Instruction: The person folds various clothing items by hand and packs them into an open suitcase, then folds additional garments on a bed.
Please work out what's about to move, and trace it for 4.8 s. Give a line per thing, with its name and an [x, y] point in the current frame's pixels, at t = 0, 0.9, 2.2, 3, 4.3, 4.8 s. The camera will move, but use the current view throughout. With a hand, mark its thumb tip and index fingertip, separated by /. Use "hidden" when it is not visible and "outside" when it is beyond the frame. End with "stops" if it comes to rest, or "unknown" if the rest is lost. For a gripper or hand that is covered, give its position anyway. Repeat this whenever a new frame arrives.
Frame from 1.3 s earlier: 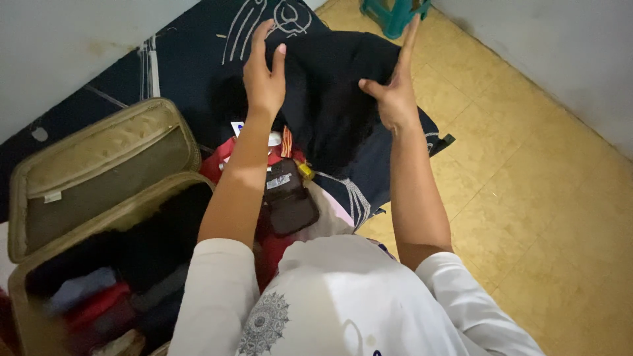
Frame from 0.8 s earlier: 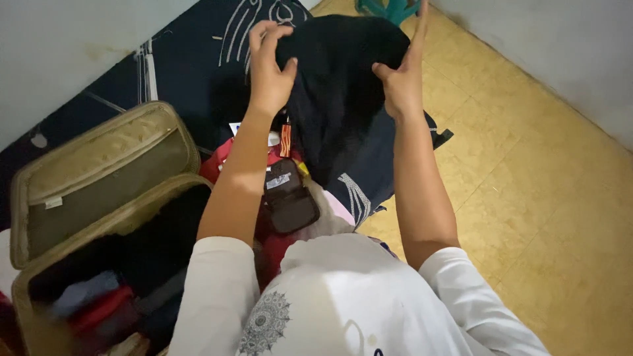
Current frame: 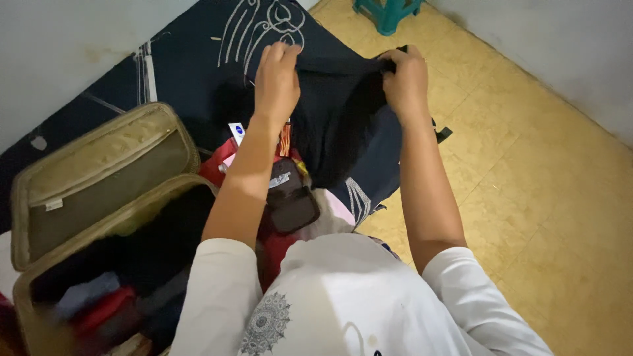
black garment: [341, 111] [364, 115] [342, 142] [342, 152] [345, 138] [343, 134]
left hand: [293, 70]/[300, 46] [315, 46]/[306, 33] [321, 156]/[323, 155] [334, 196]/[334, 181] [342, 153]/[340, 146] [337, 133]/[335, 121]
right hand: [388, 74]/[382, 58] [415, 57]/[418, 50] [371, 155]/[369, 153] [356, 190]/[348, 178] [350, 155]/[349, 143] [348, 151]/[344, 134]

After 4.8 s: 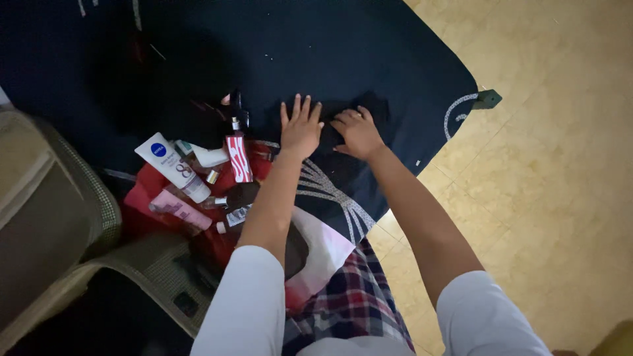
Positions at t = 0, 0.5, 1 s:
black garment: [331, 124] [330, 150] [323, 210]
left hand: [321, 123]/[317, 101] [314, 174]/[322, 139] [311, 216]/[314, 192]
right hand: [338, 151]/[332, 122] [337, 166]/[337, 143] [334, 234]/[326, 199]

